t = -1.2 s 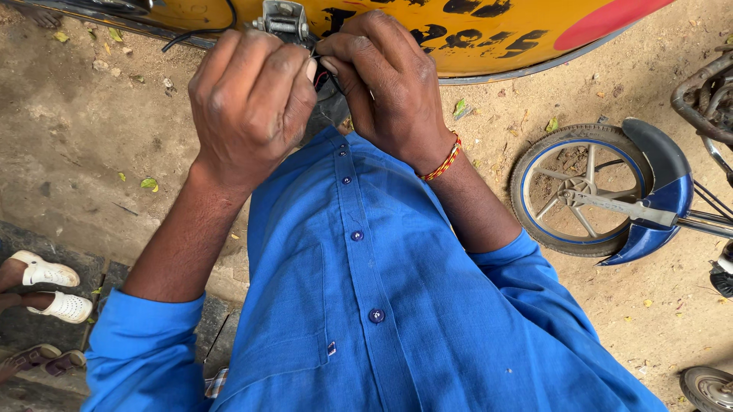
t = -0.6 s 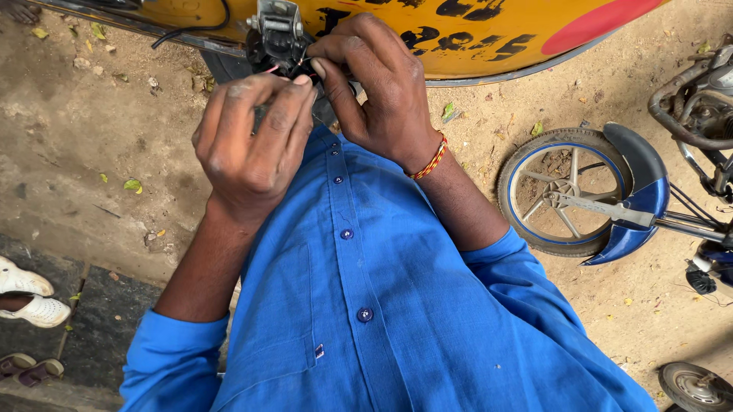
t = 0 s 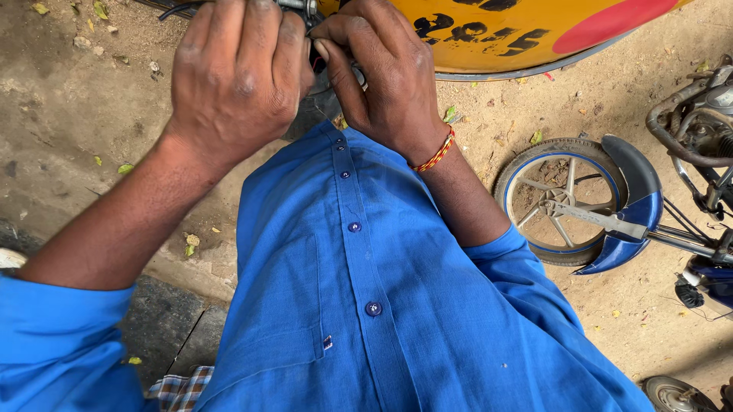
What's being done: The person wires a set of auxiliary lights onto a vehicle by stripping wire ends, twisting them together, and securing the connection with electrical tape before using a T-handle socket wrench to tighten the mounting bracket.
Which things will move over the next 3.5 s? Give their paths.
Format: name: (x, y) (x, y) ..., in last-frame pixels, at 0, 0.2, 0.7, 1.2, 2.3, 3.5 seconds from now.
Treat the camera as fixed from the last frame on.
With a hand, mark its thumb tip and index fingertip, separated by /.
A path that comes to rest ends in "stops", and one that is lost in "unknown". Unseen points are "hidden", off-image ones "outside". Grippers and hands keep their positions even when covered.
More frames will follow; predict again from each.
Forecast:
left hand: (283, 33)/(269, 27) (279, 35)/(266, 44) (308, 69)/(298, 45) (292, 46)/(288, 39) (294, 49)/(292, 37) (317, 48)/(310, 35)

